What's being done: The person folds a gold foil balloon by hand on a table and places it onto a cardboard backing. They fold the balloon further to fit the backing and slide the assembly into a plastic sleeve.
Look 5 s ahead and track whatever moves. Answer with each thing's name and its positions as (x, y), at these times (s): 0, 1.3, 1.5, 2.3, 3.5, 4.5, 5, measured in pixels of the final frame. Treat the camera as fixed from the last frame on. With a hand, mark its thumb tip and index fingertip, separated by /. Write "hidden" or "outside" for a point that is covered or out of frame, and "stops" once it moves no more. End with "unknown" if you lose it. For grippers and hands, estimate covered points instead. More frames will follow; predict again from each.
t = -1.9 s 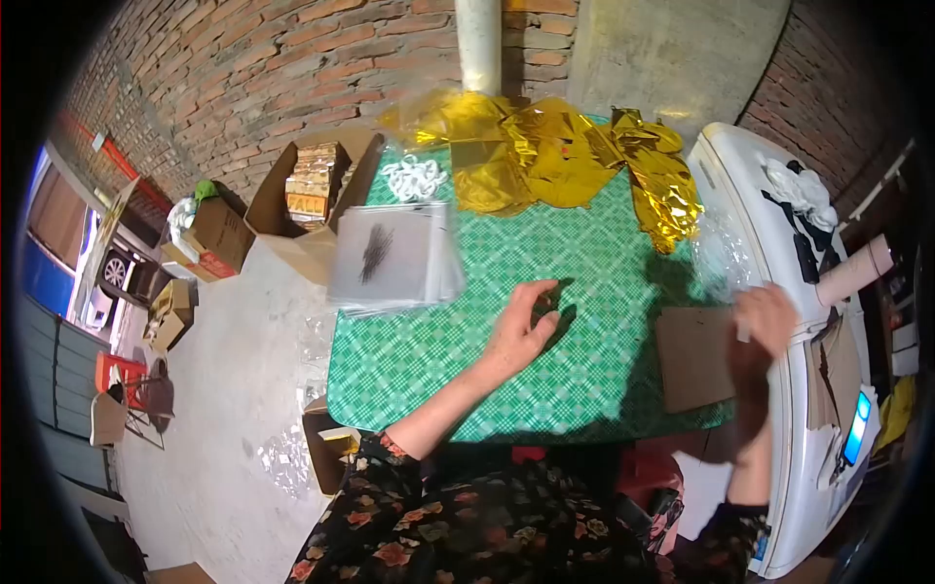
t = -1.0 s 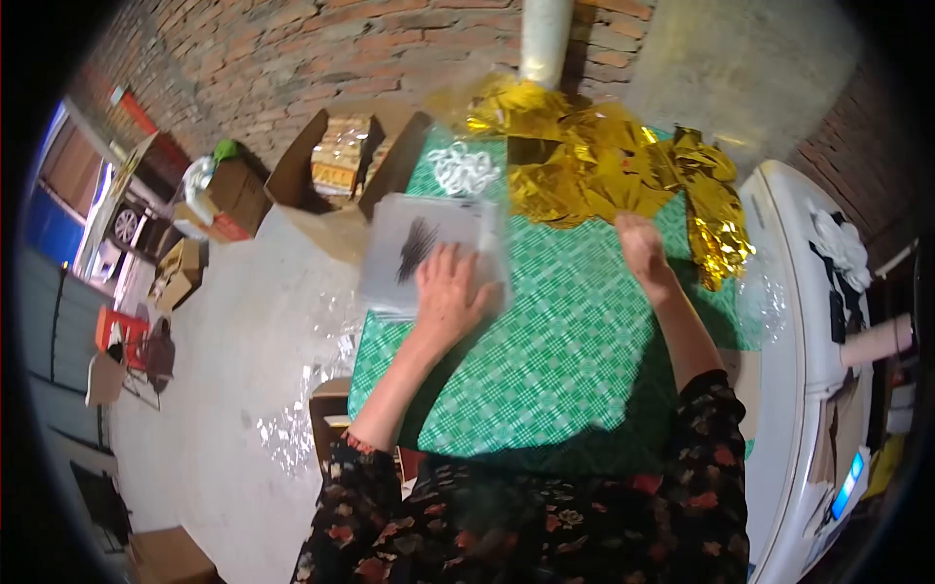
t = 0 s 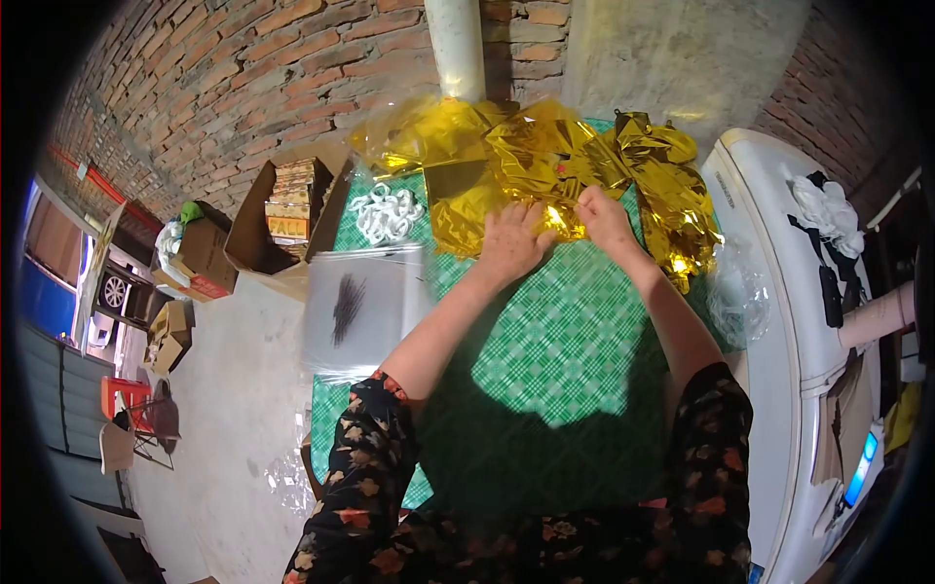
gold foil letter A balloon: (555, 168) (557, 104) (570, 103) (689, 117) (561, 247) (523, 403) (513, 402)
left hand: (551, 234)/(537, 202) (571, 166)/(557, 146) (577, 160)/(558, 129) (574, 162)/(556, 128) (527, 194)/(497, 190) (459, 481)/(485, 464) (515, 490)/(526, 433)
right hand: (577, 203)/(584, 201) (605, 47)/(608, 44) (612, 51)/(612, 48) (808, 18)/outside (639, 320)/(636, 320) (639, 374)/(621, 360) (562, 418)/(581, 372)

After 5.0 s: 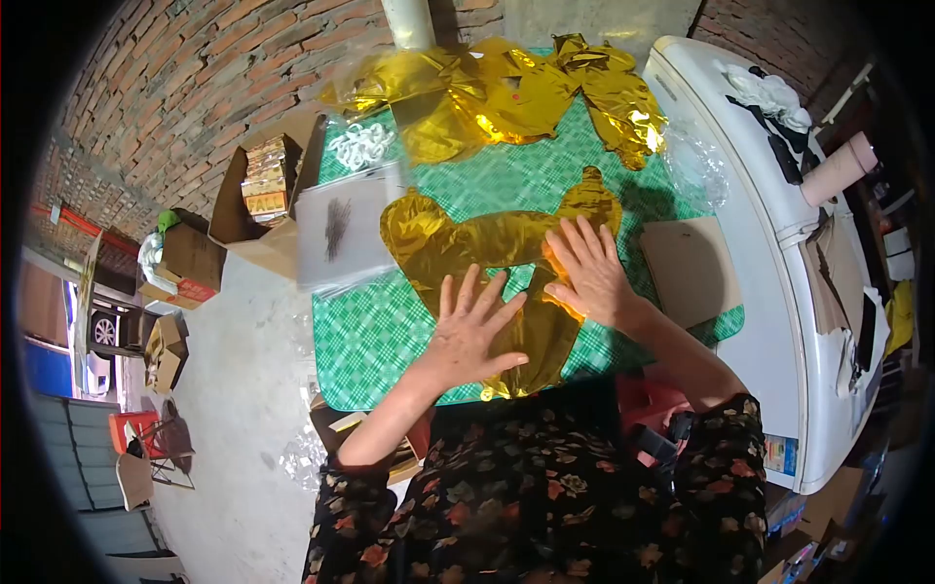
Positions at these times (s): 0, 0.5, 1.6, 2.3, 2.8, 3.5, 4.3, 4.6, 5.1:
gold foil letter balloon: (438, 124) (438, 124) (432, 114) (443, 123) (443, 112) (441, 121) (437, 96) (431, 85) (431, 60)
left hand: (524, 359)/(521, 295) (532, 349)/(528, 288) (433, 145)/(425, 124) (419, 119)/(413, 121) (411, 108)/(407, 113) (411, 114)/(409, 118) (418, 93)/(412, 92) (402, 66)/(401, 70) (405, 39)/(405, 40)
right hand: (554, 283)/(560, 232) (577, 259)/(594, 212) (450, 142)/(460, 140) (449, 138)/(449, 132) (451, 137)/(455, 139) (443, 121)/(454, 121) (428, 125)/(424, 113) (432, 141)/(443, 142) (410, 110)/(409, 91)

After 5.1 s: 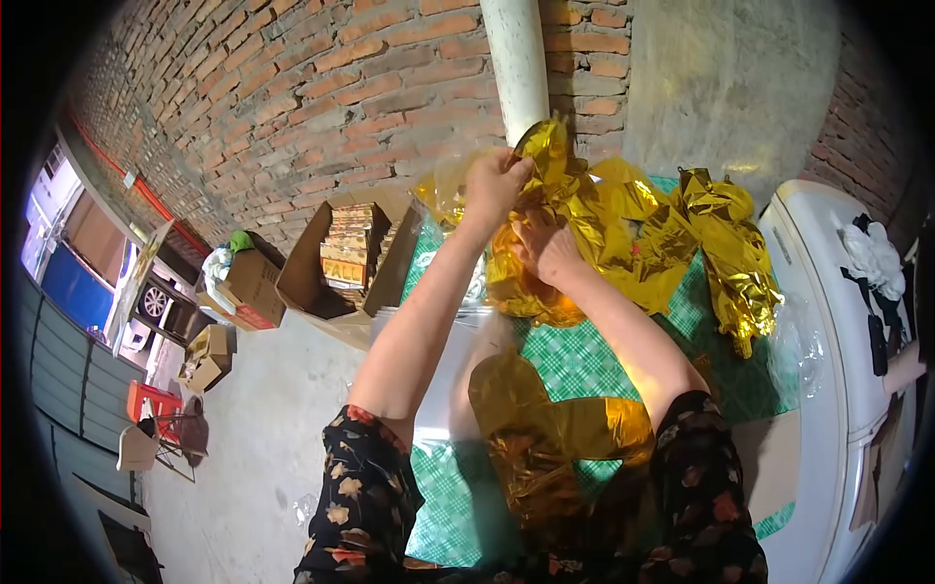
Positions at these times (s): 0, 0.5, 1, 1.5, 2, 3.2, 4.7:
gold foil letter balloon: (549, 182) (544, 169) (492, 113) (329, 96) (369, 112) (620, 348) (602, 488)
left hand: (526, 158)/(526, 158) (520, 141)/(522, 142) (440, 54)/(441, 49) (265, 43)/(270, 35) outside (380, 425)/(403, 360) (531, 571)/(551, 563)
right hand: (518, 242)/(519, 217) (511, 230)/(514, 217) (509, 231)/(525, 212) (511, 228)/(525, 204) (486, 273)/(517, 180) (757, 357)/(757, 336) (591, 466)/(586, 434)

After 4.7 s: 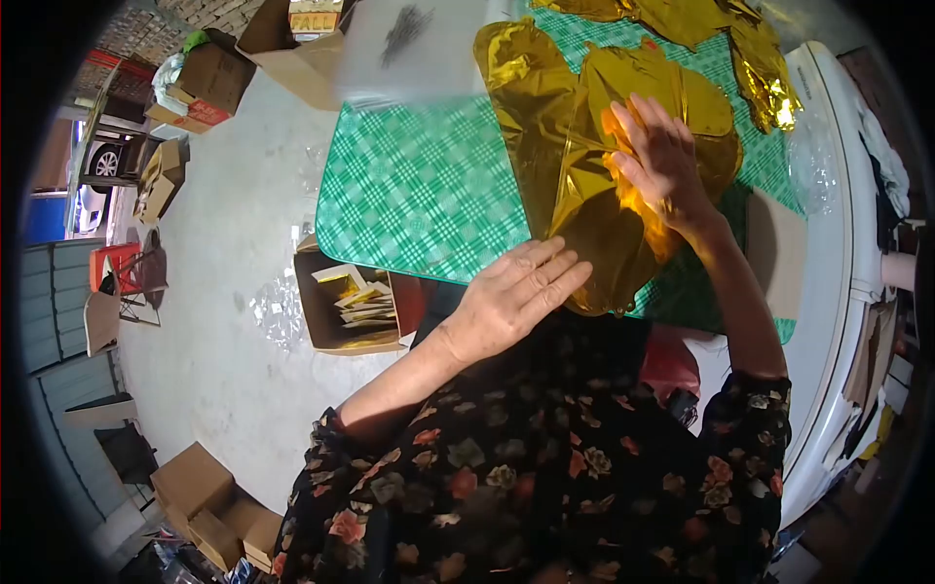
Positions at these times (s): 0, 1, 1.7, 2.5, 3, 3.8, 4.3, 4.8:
left hand: (546, 287)/(581, 264) (544, 297)/(550, 242) (546, 301)/(548, 254) (539, 304)/(533, 278) (539, 304)/(532, 282) (598, 230)/(609, 172) (648, 195)/(663, 134) (645, 195)/(655, 134)
right hand: (617, 158)/(618, 109) (607, 294)/(600, 229) unknown

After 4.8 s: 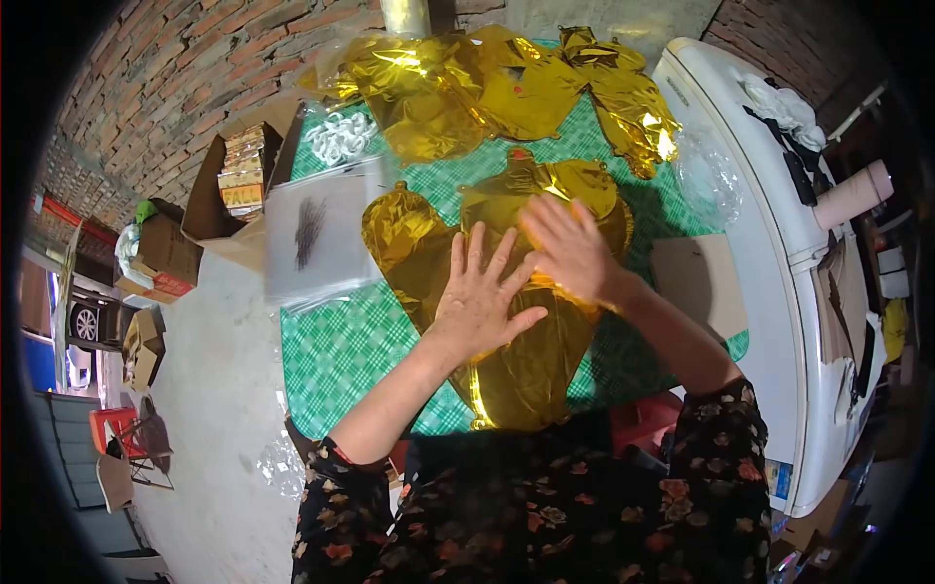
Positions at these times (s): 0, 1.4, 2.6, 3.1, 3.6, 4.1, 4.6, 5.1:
right hand: (534, 257)/(531, 215) (498, 186)/(491, 174) (490, 188)/(489, 183) (496, 191)/(492, 183) (477, 182)/(474, 178) (475, 218)/(456, 192) (550, 191)/(541, 157) (540, 221)/(525, 184)

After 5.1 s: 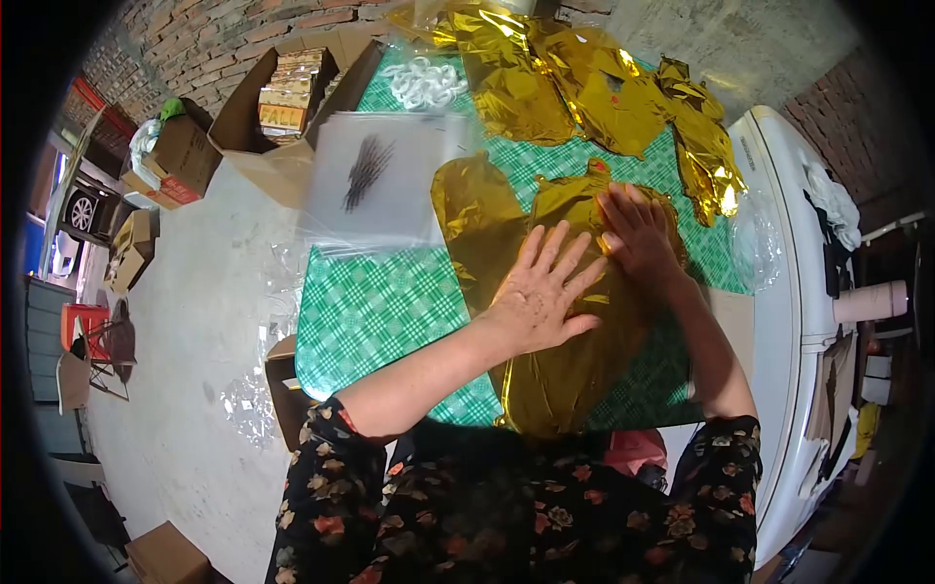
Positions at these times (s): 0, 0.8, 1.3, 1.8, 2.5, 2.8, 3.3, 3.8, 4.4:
crinkled gold foil letter balloon: (703, 146) (703, 146) (702, 150) (751, 138) (655, 221) (559, 210) (592, 139) (583, 242) (587, 323)
left hand: (597, 323)/(602, 259) (594, 325)/(601, 263) (588, 294)/(589, 243) (660, 227)/(637, 171) (754, 303)/(737, 254) (599, 257)/(574, 184) (410, 205)/(417, 143) (423, 265)/(414, 270) (531, 453)/(519, 464)
right hand: (609, 235)/(606, 196) (682, 193)/(691, 175) (737, 154)/(741, 149) (792, 127)/(800, 112) (745, 298)/(779, 218) (707, 280)/(727, 185) (738, 197)/(723, 174) (760, 203)/(757, 220) (628, 188)/(627, 181)

